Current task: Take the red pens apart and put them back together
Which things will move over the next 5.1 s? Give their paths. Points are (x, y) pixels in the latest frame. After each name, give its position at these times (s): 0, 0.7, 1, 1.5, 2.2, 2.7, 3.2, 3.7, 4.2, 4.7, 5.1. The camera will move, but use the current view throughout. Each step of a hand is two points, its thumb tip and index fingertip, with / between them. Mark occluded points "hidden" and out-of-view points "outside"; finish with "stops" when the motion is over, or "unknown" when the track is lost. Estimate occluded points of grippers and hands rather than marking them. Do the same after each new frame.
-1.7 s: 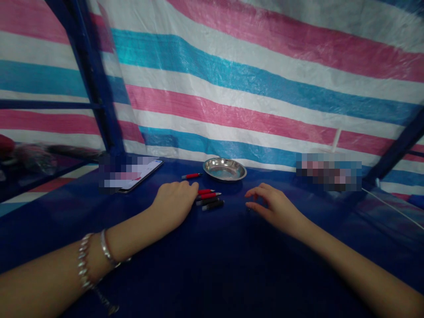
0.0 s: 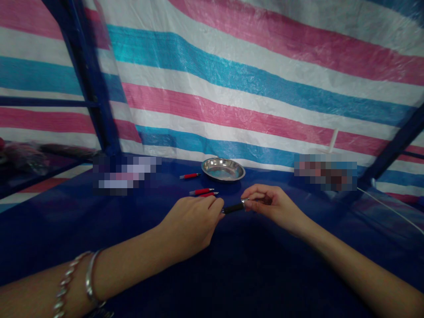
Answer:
black pen: (233, 208) (231, 206) (231, 207) (232, 208) (230, 212) (229, 214) (229, 217) (228, 221) (229, 215) (232, 208) (233, 210)
left hand: (220, 215)/(218, 216) (219, 212)/(216, 212) (218, 212)/(217, 212) (218, 213)/(217, 215) (217, 218)/(215, 220) (217, 221)/(215, 222) (218, 226)/(216, 226) (217, 228)/(216, 227) (219, 220)/(216, 221) (220, 214)/(216, 215) (220, 216)/(218, 217)
right hand: (244, 205)/(243, 200) (245, 205)/(243, 201) (243, 209)/(243, 202) (242, 210)/(243, 204) (240, 214)/(241, 210) (239, 215)/(240, 210) (240, 217)/(237, 213) (239, 218)/(238, 218) (239, 216)/(237, 214) (240, 212)/(244, 206) (241, 211)/(247, 207)

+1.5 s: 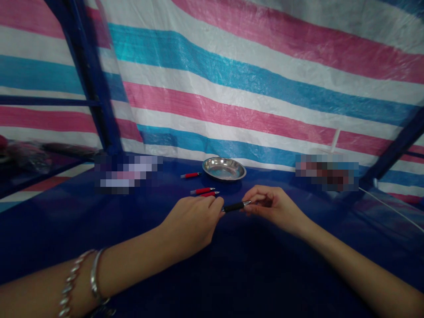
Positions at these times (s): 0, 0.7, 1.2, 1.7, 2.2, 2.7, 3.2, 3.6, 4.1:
black pen: (233, 208) (231, 212) (230, 213) (230, 216) (229, 220) (230, 214) (234, 208) stops
left hand: (220, 213)/(218, 214) (219, 217)/(217, 219) (218, 221)/(216, 221) (219, 225)/(217, 225) (218, 227)/(217, 226) (221, 219)/(218, 220) (221, 213)/(218, 214) stops
right hand: (243, 210)/(245, 204) (241, 213)/(242, 209) (241, 214)/(241, 209) (242, 216)/(238, 213) (240, 217)/(239, 218) (240, 215)/(238, 213) (242, 211)/(246, 206) stops

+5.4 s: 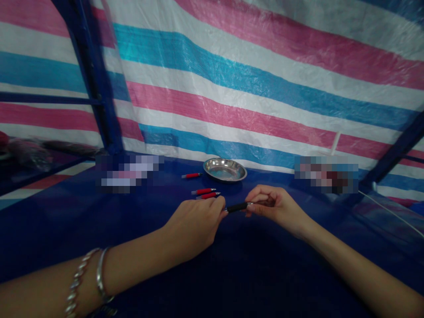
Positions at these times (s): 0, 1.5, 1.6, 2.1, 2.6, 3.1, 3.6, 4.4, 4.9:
black pen: (236, 208) (236, 208) (236, 208) (237, 208) (236, 206) (235, 206) (235, 206) (207, 192) (206, 193)
left hand: (224, 212)/(221, 214) (224, 214)/(221, 217) (223, 212)/(220, 217) (225, 214)/(221, 215) (224, 212)/(221, 214) (224, 211)/(221, 213) (225, 212)/(220, 214) (193, 196)/(194, 195) (188, 195)/(194, 193)
right hand: (248, 209)/(247, 203) (248, 212)/(249, 207) (248, 211)/(250, 207) (248, 203)/(249, 212) (248, 201)/(249, 211) (246, 204)/(245, 204) (247, 204)/(245, 206) (253, 200)/(251, 200) (253, 203)/(250, 203)

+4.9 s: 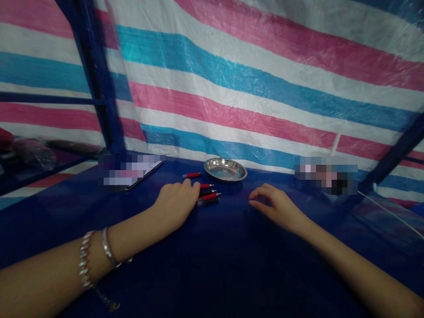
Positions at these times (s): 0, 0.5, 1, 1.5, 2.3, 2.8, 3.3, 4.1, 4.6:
black pen: (209, 202) (209, 202) (214, 199) (214, 199) (213, 201) (219, 201) (230, 204) (231, 207) (231, 208)
left hand: (189, 193)/(195, 192) (198, 200)/(205, 197) (208, 204)/(204, 201) (210, 206)/(206, 202) (208, 207)/(203, 203) (210, 207)/(208, 204) (220, 208)/(218, 209) (222, 214)/(219, 216) (223, 216)/(220, 219)
right hand: (252, 202)/(250, 202) (255, 201)/(253, 200) (259, 209)/(255, 206) (256, 202)/(255, 203) (255, 201)/(255, 200) (251, 200)/(250, 197) (245, 207)/(244, 202) (244, 208)/(243, 203) (244, 212)/(245, 205)

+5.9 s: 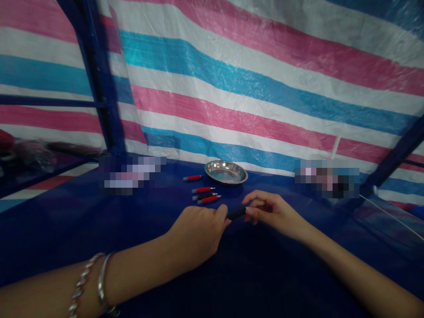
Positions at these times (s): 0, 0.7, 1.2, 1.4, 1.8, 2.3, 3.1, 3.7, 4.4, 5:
red pen: (209, 200) (209, 200) (209, 200) (209, 200) (209, 200) (209, 200) (213, 201) (216, 207) stops
red pen: (193, 178) (193, 178) (193, 178) (193, 178) (193, 178) (193, 178) (193, 178) (193, 178) (202, 183) (206, 186)
black pen: (236, 215) (236, 214) (235, 213) (235, 213) (232, 207) (207, 193) (210, 195) stops
left hand: (225, 222)/(222, 222) (226, 220)/(222, 220) (225, 219)/(221, 220) (225, 219)/(221, 220) (221, 212)/(217, 212) (199, 193)/(196, 191) (200, 197)/(198, 196) (205, 192)/(199, 190) (199, 183)/(199, 179) (203, 192)/(206, 187)
right hand: (246, 210)/(243, 208) (246, 209)/(245, 212) (246, 213)/(243, 209) (246, 212)/(246, 216) (245, 212)/(242, 204) (248, 211)/(243, 205) (249, 214)/(248, 218) (248, 216)/(247, 220) stops

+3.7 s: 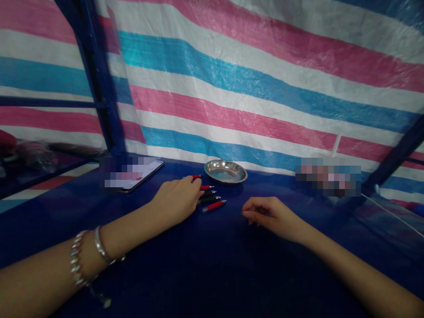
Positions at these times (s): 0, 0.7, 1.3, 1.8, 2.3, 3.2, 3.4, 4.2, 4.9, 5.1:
red pen: (205, 188) (205, 188) (205, 188) (208, 196) (211, 200) (217, 200) (217, 199) (214, 199) stops
red pen: (214, 206) (214, 206) (214, 206) (214, 206) (219, 213) (222, 218) (222, 218) (210, 203) stops
red pen: (195, 178) (199, 182) (203, 186) (208, 192) (213, 196) (216, 198) (216, 197) (198, 188) (206, 195) (212, 196)
black pen: (208, 201) (208, 201) (208, 201) (208, 203) (217, 207) (217, 215) stops
black pen: (205, 193) (205, 193) (205, 193) (207, 199) (212, 204) hidden hidden (212, 207) stops
left hand: (202, 191)/(197, 190) (197, 182)/(197, 178) (201, 191)/(204, 187) (205, 195)/(207, 193) (218, 210)/(210, 202) (220, 228)/(219, 221) (218, 228)/(217, 220) (197, 186)/(193, 187) (205, 189)/(199, 195) (212, 192)/(201, 200)

